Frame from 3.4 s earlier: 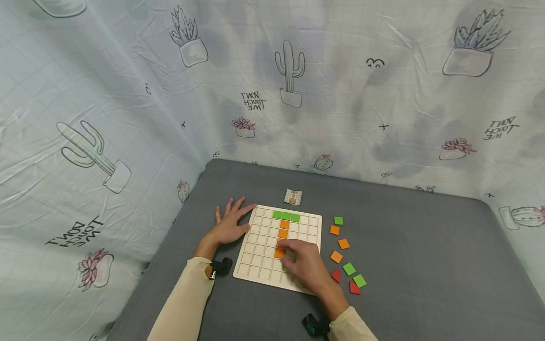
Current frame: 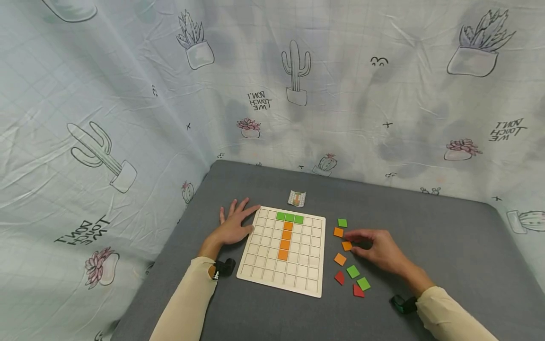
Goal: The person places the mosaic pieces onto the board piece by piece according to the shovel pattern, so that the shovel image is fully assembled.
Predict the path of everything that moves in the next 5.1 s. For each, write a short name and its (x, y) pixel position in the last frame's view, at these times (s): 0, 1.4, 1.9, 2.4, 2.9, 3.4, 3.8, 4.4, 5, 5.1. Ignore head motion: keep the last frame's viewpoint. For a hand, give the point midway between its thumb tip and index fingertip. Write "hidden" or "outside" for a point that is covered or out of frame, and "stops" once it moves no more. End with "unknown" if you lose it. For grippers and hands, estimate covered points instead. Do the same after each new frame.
orange square tile: (347, 246) (334, 248) (323, 248) (309, 251) (299, 253) (295, 257) stops
right hand: (347, 246) (336, 250) (324, 250) (310, 251) (300, 253) (295, 257) (293, 257) (291, 258) (296, 257) (300, 257)

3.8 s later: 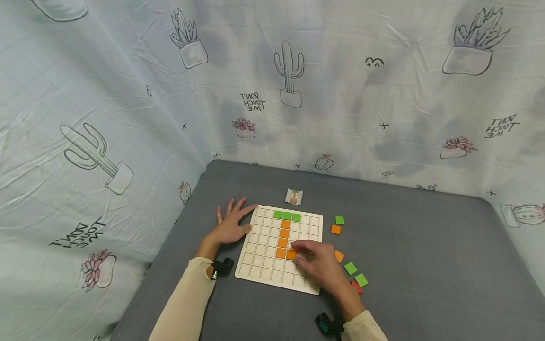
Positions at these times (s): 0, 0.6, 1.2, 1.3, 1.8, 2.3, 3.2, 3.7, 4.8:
right hand: (291, 255) (290, 256) (294, 255) (298, 254) (322, 252) (344, 256) (342, 257) (339, 258) (337, 256)

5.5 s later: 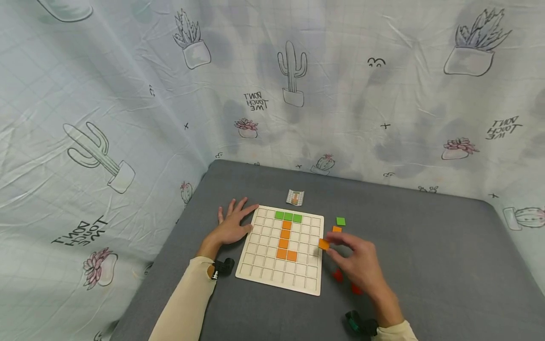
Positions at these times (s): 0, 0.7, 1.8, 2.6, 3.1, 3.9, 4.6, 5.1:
orange square tile: (324, 244) (303, 236) (279, 246) (271, 250) stops
right hand: (325, 246) (304, 236) (276, 246) (267, 251) (266, 251) (280, 251) (323, 261) (349, 269)

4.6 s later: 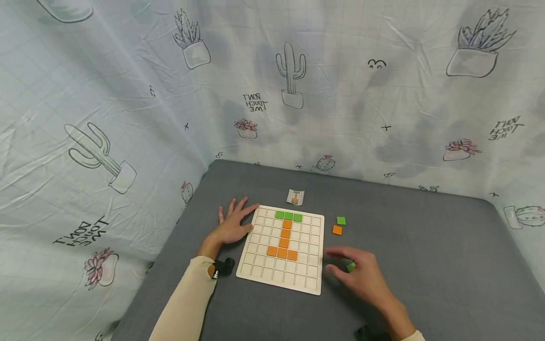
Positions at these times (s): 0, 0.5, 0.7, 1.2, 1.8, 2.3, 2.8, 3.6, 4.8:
green square tile: (363, 280) (363, 280) (363, 280) (363, 280) (364, 283) (363, 284) (362, 277) (332, 255) (293, 263)
right hand: (325, 262) (350, 269) (357, 274) (358, 280) (364, 284) (364, 285) (363, 279) (334, 257) (293, 265)

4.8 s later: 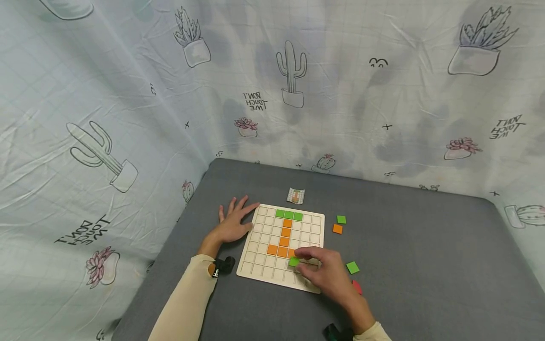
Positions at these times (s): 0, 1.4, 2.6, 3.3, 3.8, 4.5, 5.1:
right hand: (293, 264) (288, 266) (337, 264) (348, 265) (347, 267) (351, 269) (346, 265)

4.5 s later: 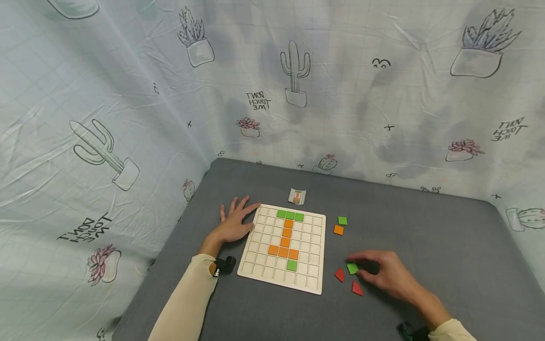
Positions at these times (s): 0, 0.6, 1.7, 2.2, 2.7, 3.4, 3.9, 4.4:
green square tile: (353, 268) (347, 263) (308, 247) (290, 244) (278, 254) (272, 259) stops
right hand: (353, 269) (347, 265) (308, 249) (289, 246) (275, 256) (269, 260) stops

